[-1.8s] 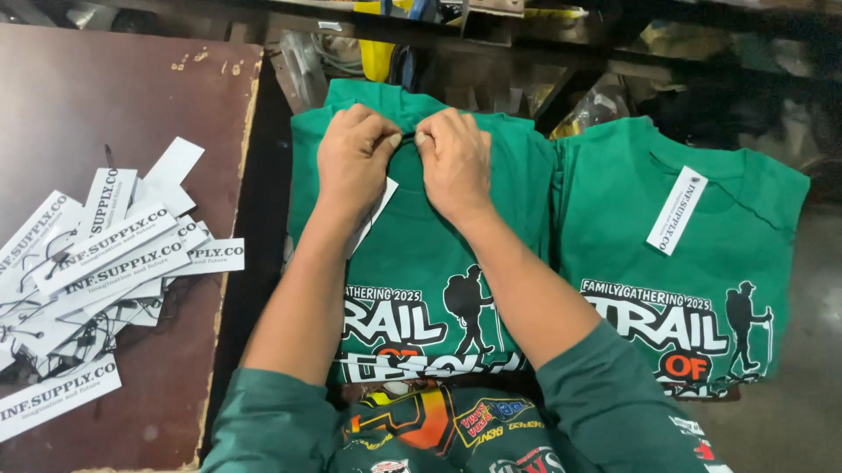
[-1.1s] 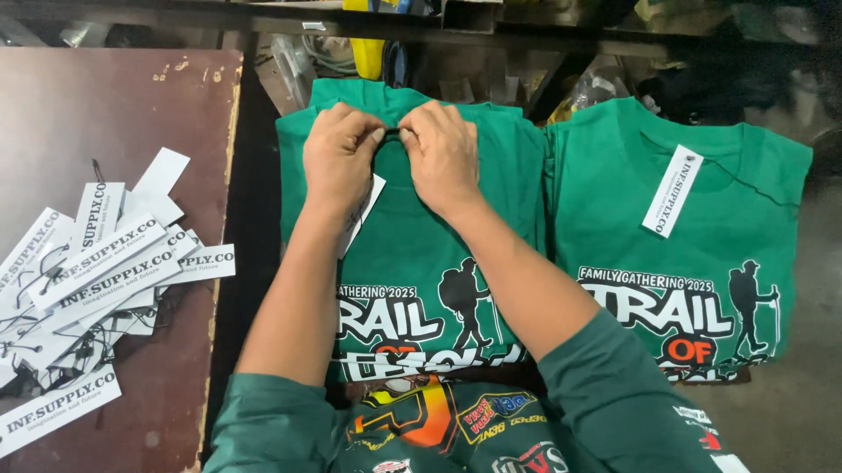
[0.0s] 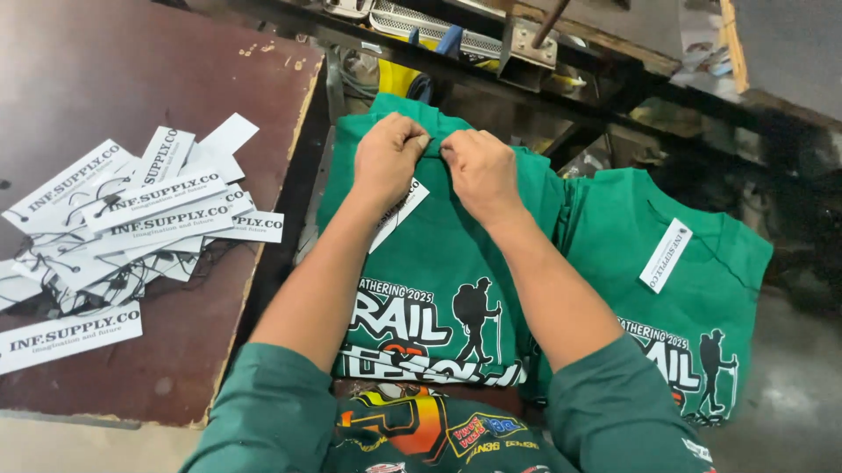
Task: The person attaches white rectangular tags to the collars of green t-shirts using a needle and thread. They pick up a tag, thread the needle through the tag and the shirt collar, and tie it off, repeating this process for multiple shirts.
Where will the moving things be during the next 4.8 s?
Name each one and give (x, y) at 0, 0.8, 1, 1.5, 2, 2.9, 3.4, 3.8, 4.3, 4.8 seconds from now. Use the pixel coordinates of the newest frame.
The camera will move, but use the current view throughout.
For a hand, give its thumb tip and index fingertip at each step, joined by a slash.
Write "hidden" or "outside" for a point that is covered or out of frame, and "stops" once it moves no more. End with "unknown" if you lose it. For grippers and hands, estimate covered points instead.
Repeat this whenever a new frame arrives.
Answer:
right hand: (442, 148)/(446, 152) (443, 151)/(447, 155) (440, 150)/(438, 146) (435, 150)/(443, 158) (437, 150)/(449, 160) (452, 163)/(458, 162) stops

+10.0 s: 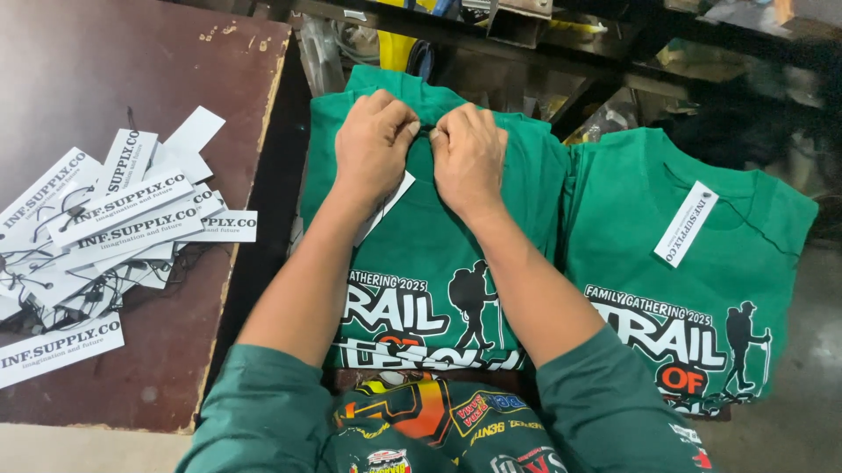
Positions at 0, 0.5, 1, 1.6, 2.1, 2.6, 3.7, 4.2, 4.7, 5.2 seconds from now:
left hand: (417, 123)/(409, 125) (414, 122)/(407, 123) (415, 123)/(412, 129) (392, 109)/(391, 117) (395, 110)/(391, 118) (393, 111)/(391, 119) (394, 111)/(390, 120) (395, 110)/(391, 121) (402, 113)/(398, 122) (411, 121)/(408, 128)
right hand: (434, 132)/(445, 142) (434, 129)/(443, 139) (436, 131)/(441, 140) (425, 127)/(418, 128) (424, 127)/(426, 139) (429, 132)/(429, 140) (422, 128)/(429, 140) (429, 137)/(432, 128) (440, 139)/(441, 143) (444, 130)/(442, 138)

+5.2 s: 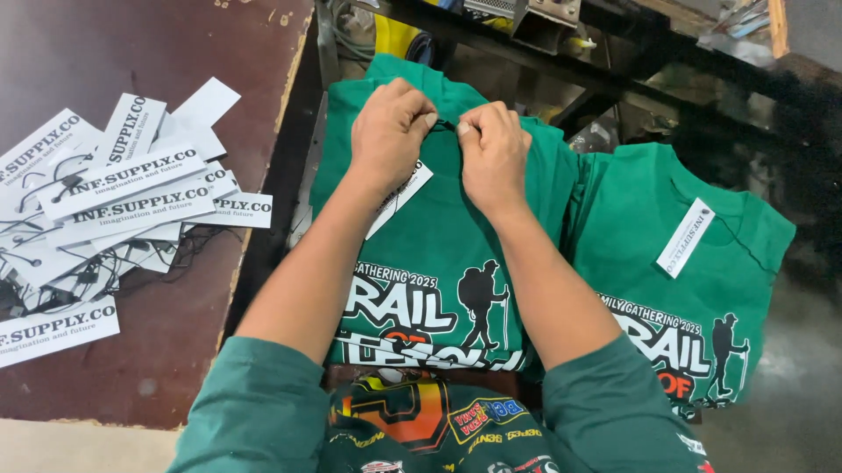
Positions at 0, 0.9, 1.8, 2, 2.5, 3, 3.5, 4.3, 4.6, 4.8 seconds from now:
right hand: (466, 127)/(464, 135) (466, 129)/(465, 136) (465, 131)/(466, 139) (465, 132)/(466, 139) (462, 137)/(465, 142) (464, 134)/(464, 140) (462, 134)/(463, 141) (462, 130)/(464, 136) (462, 130)/(464, 138) (453, 141)/(460, 141)

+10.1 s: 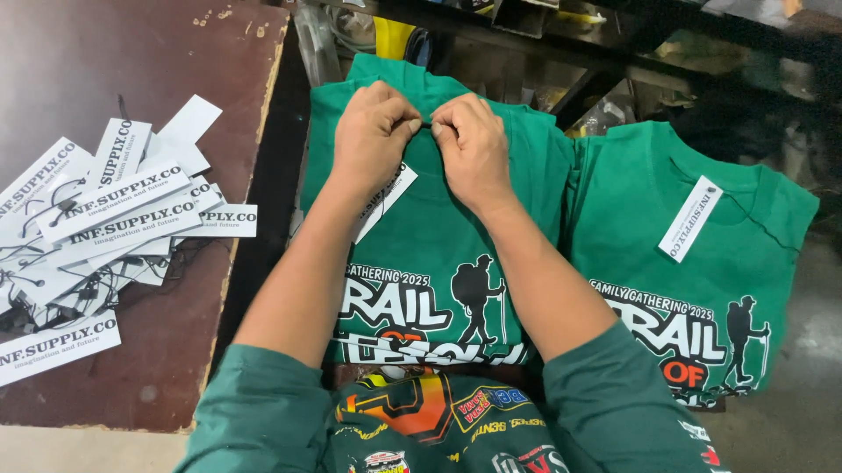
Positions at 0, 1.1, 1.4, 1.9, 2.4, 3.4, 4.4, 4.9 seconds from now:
left hand: (414, 121)/(416, 123) (413, 121)/(409, 122) (419, 125)/(412, 129) (424, 131)/(420, 133) (414, 120)/(412, 123) (407, 113)/(407, 119) (406, 114)/(407, 113) (407, 116)/(410, 104)
right hand: (438, 125)/(439, 133) (426, 123)/(426, 111) (425, 123)/(430, 132) (429, 121)/(434, 134) (431, 124)/(428, 121) (456, 88)/(452, 81) (431, 117)/(425, 118) (429, 125)/(436, 137)

